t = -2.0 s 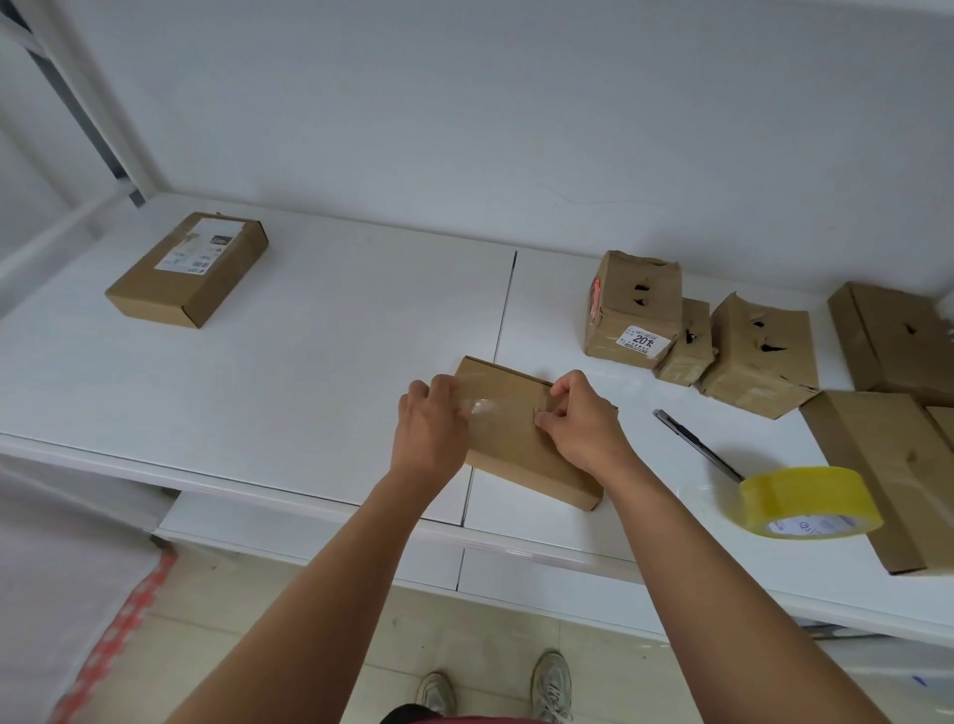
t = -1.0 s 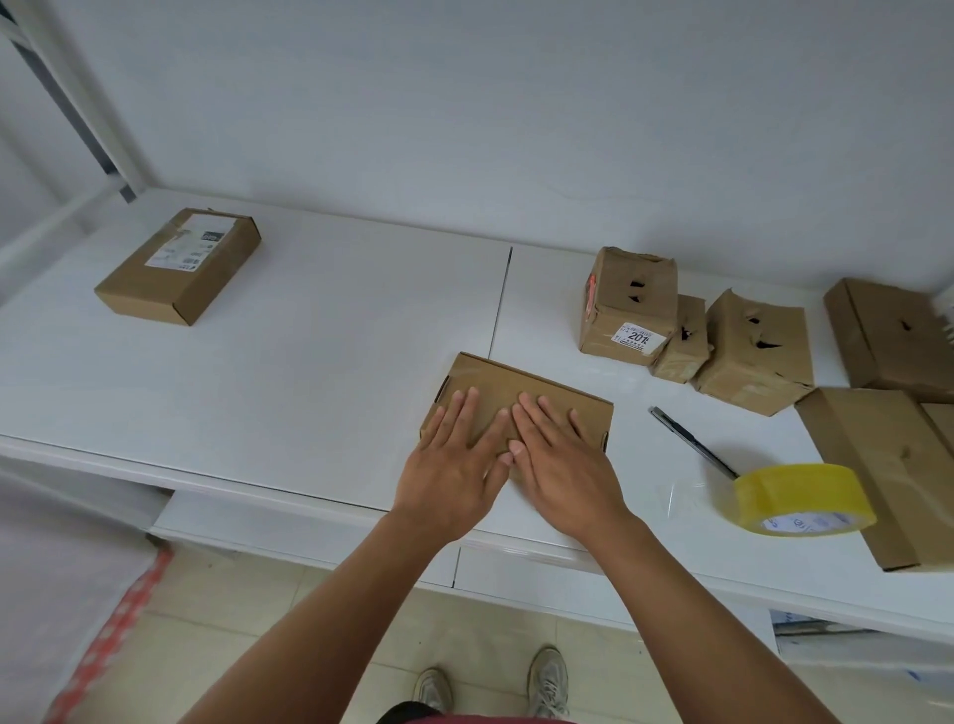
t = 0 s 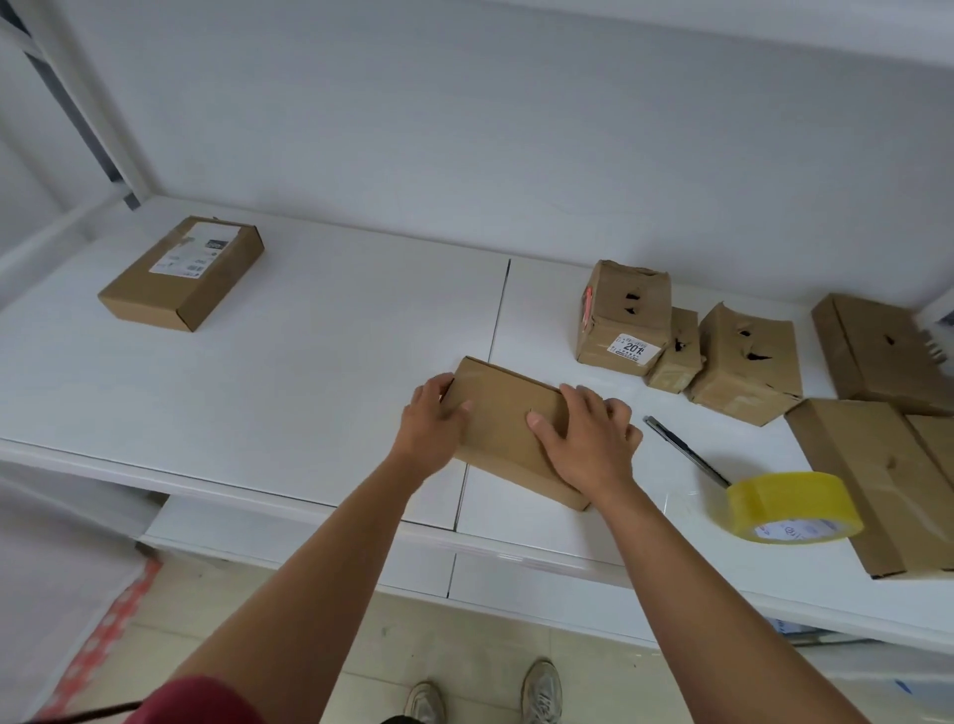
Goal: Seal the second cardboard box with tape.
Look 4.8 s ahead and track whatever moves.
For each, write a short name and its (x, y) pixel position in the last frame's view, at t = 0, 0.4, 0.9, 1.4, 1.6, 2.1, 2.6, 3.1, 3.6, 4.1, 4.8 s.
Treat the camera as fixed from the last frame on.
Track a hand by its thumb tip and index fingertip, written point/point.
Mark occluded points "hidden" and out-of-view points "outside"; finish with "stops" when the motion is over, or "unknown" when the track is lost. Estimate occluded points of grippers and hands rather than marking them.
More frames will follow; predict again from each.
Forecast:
yellowish roll of clear tape: (792, 508) (792, 508) (792, 508) (775, 517) (777, 512) (784, 488) (738, 457) (641, 417) (622, 421) (582, 481) (526, 567)
left hand: (467, 405)/(454, 378) (467, 405)/(451, 381) (504, 409)/(497, 366) (706, 510)/(719, 487) (708, 508)/(708, 511) (716, 505)/(720, 504) (637, 484)/(651, 477) (500, 441)/(520, 450) (476, 424)/(484, 431) (478, 383)/(488, 380) (496, 345)/(505, 346)
right hand: (534, 412)/(560, 388) (538, 408)/(558, 390) (649, 405)/(655, 401) (779, 466)/(804, 505) (795, 470)/(820, 511) (803, 433)/(834, 477) (764, 400)/(799, 438) (662, 353)/(694, 401) (634, 354)/(662, 404) (588, 477)/(593, 405) (509, 513)/(527, 490)

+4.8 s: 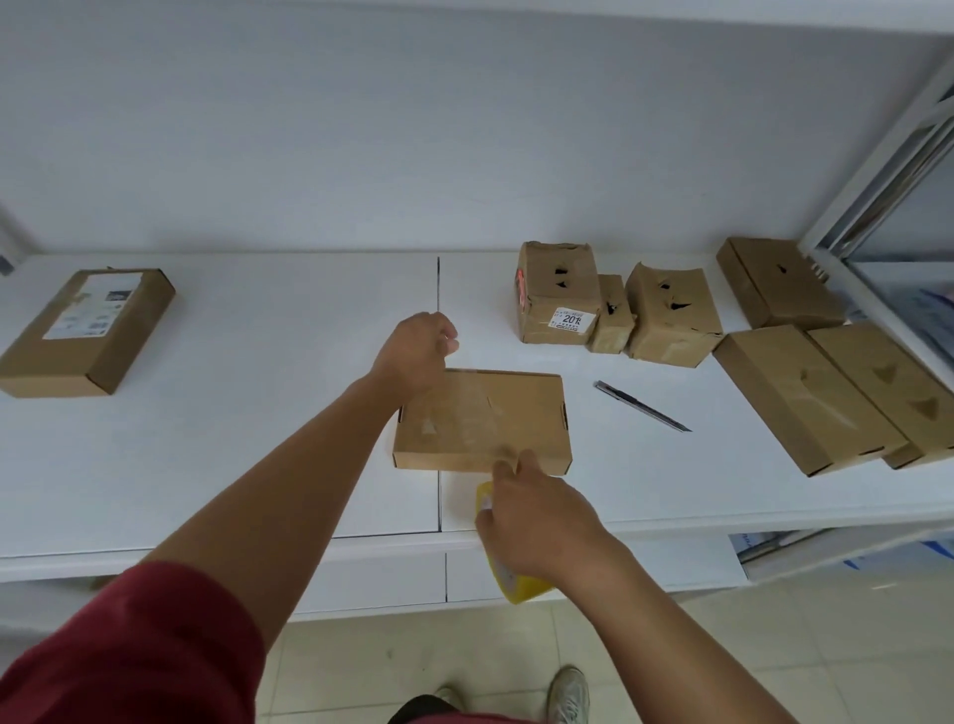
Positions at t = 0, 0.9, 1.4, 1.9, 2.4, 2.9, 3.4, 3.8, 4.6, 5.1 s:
flat cardboard box with shipping label: (483, 421) (483, 421) (483, 421) (484, 440) (486, 447) (504, 421) (481, 334) (496, 350) (484, 404) (396, 323)
yellowish roll of clear tape: (514, 546) (590, 512) (596, 528) (594, 529) (594, 527) (605, 498) (608, 446) (576, 422) (544, 424) (619, 443)
left hand: (442, 342)/(451, 342) (439, 354)/(444, 359) (447, 379)/(461, 384) (443, 381)/(452, 377) (511, 439)/(498, 392) (517, 453)/(495, 367) (482, 341)/(484, 293) (474, 331)/(508, 349) (474, 390)/(453, 402) (353, 319)/(376, 322)
right hand: (488, 499)/(500, 474) (554, 471)/(534, 430) (560, 486)/(543, 452) (558, 486)/(544, 453) (561, 482)/(542, 453) (589, 463)/(554, 414) (603, 415)/(569, 334) (569, 408)/(541, 322) (541, 427)/(548, 353) (628, 428)/(584, 367)

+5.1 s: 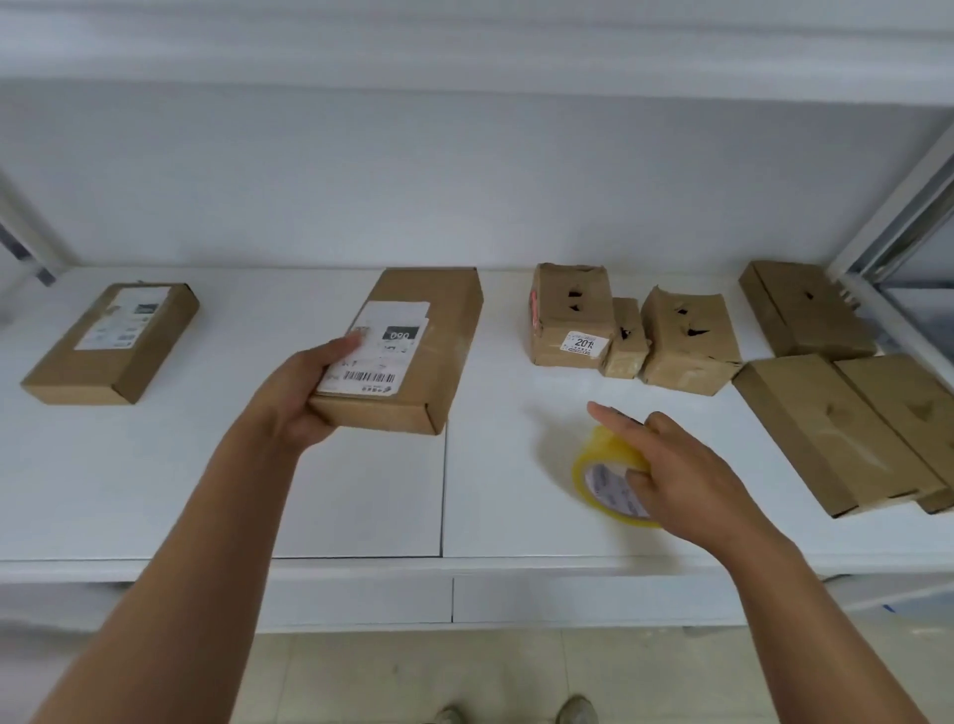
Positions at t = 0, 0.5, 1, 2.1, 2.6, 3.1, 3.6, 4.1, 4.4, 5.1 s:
flat cardboard box with shipping label: (402, 348) (473, 332) (494, 369) (498, 409) (471, 370) (494, 355) (493, 354) (448, 340) (470, 358) (512, 359)
yellowish roll of clear tape: (625, 478) (546, 463) (555, 426) (584, 418) (582, 451) (533, 427) (518, 417) (529, 430) (528, 457) (518, 447)
left hand: (361, 342)/(385, 343) (435, 376)/(471, 370) (451, 369)/(488, 376) (451, 406)/(456, 377) (411, 364)/(421, 341) (442, 401)/(458, 376) (476, 393)/(447, 357) (361, 342)/(381, 367) (387, 376)/(417, 383) (476, 392)/(467, 386)
right hand: (636, 461)/(592, 397) (548, 457)/(525, 387) (572, 430)/(532, 383) (591, 412)/(569, 354) (585, 442)/(563, 405) (551, 430)/(514, 388) (501, 419)/(523, 355) (504, 442)/(492, 374) (508, 450)/(492, 387) (497, 425)/(485, 355)

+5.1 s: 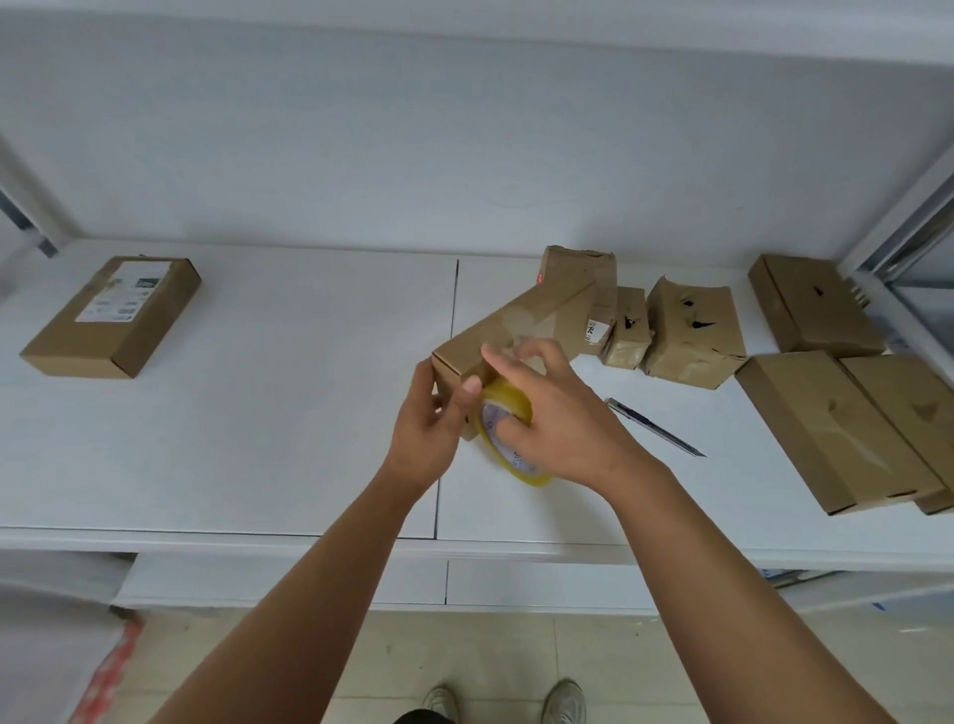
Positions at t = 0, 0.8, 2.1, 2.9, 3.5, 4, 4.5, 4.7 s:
flat cardboard box with shipping label: (513, 343) (441, 325) (443, 392) (451, 389) (446, 391) stops
yellowish roll of clear tape: (516, 433) (539, 455) (572, 448) (668, 465) stops
slim metal utility knife: (656, 427) (656, 427) (656, 427) (656, 427) (613, 359) (542, 363) (530, 373) (534, 364)
left hand: (476, 375)/(466, 370) (363, 335)/(390, 355) (469, 409)/(469, 377) (493, 415)/(481, 374) (483, 412)/(475, 375) (474, 412)/(472, 377) stops
right hand: (495, 410)/(485, 338) (516, 426)/(500, 368) (557, 446)/(526, 393) (639, 370)/(650, 387) (621, 368)/(614, 366) (546, 316)/(533, 344) (526, 343)/(529, 366) (528, 347)/(531, 362)

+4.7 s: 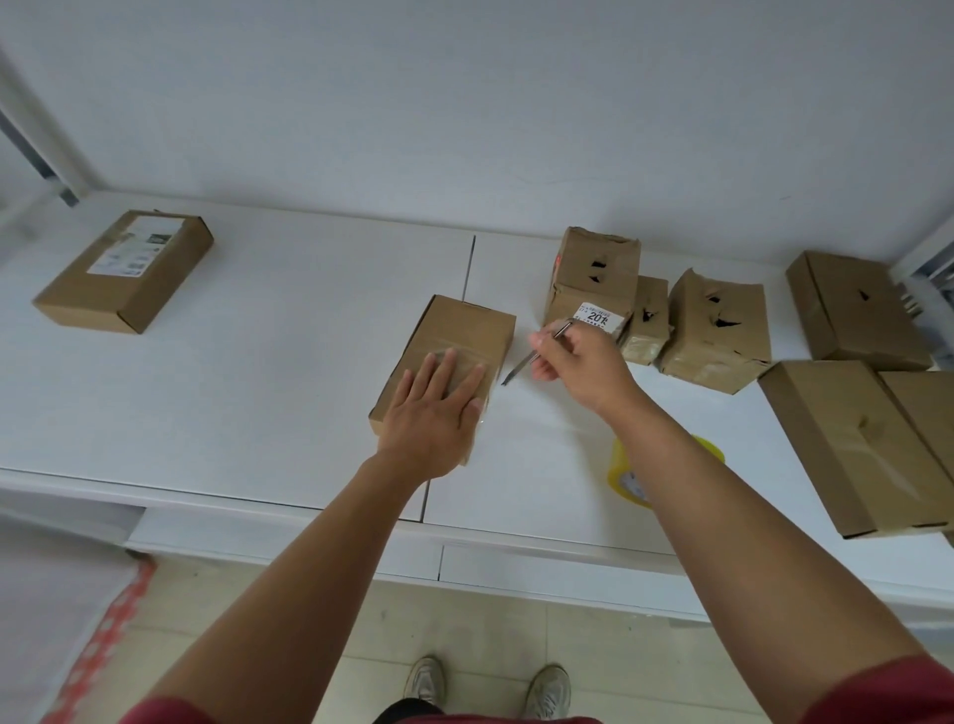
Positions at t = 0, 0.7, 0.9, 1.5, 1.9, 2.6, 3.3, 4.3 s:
flat cardboard box with shipping label: (444, 376) (443, 375) (427, 372) (428, 373) (427, 371) (426, 372) (419, 402) (426, 429)
yellowish roll of clear tape: (659, 470) (659, 470) (659, 470) (659, 470) (690, 480) (699, 481) (717, 475) (717, 475)
slim metal utility knife: (537, 352) (536, 380) (552, 385) (567, 406) stops
left hand: (472, 397)/(476, 361) (482, 398)/(472, 360) (472, 392)/(459, 355) (471, 396)/(464, 357) (471, 404)/(460, 356) (473, 405)/(462, 358) (401, 456)/(417, 369) (394, 369)/(376, 377)
right hand: (535, 333)/(536, 349) (554, 393)/(521, 372) (584, 392)/(533, 371) (587, 326)/(573, 332) (647, 435)/(675, 462) (631, 434)/(683, 448) (460, 382)/(479, 353) (427, 356)/(445, 373)

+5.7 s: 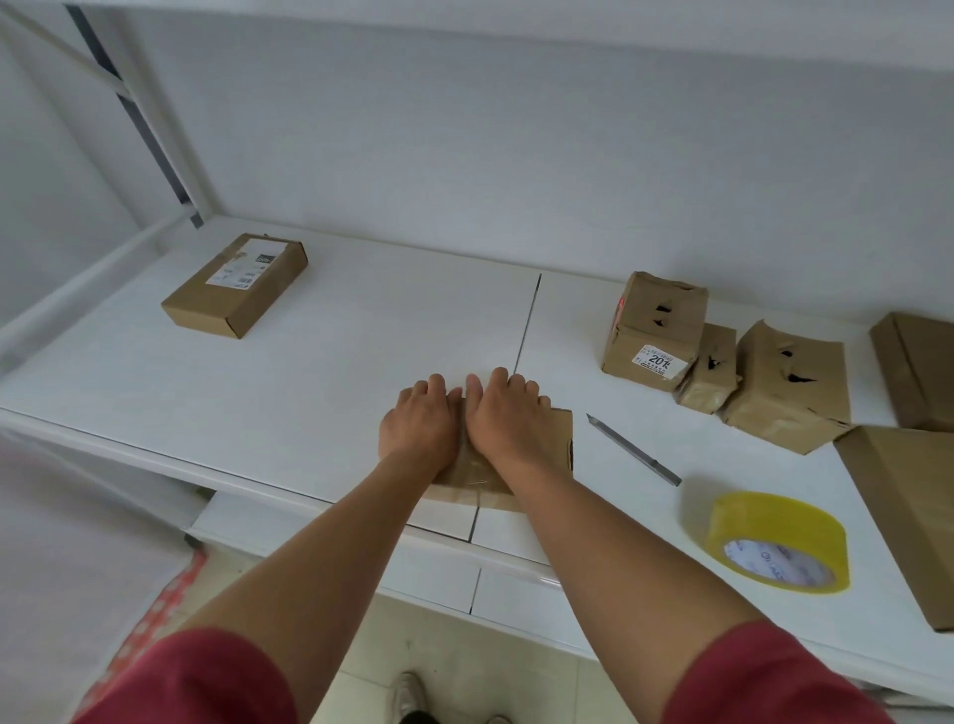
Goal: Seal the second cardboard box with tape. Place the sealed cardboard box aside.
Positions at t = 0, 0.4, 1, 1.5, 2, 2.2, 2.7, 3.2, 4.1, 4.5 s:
flat cardboard box with shipping label: (481, 452) (481, 451) (484, 452) (478, 394) (349, 336) (313, 322) (309, 313) (275, 331) (305, 291) (293, 290)
left hand: (450, 387)/(440, 404) (448, 388)/(441, 401) (428, 367)/(420, 372) (430, 361)/(403, 343) (297, 340)/(247, 308) (268, 355)/(232, 314) (228, 329)/(223, 309) (195, 304)/(232, 313) (228, 295)/(233, 279) (242, 313)/(241, 293)
right hand: (478, 378)/(495, 389) (490, 375)/(498, 383) (520, 377)/(535, 379) (545, 379)/(549, 380) (406, 334)/(394, 345) (361, 319)/(337, 341) (309, 316)/(342, 321) (340, 304)/(328, 295) (321, 310)/(334, 306) (314, 312)/(320, 321)

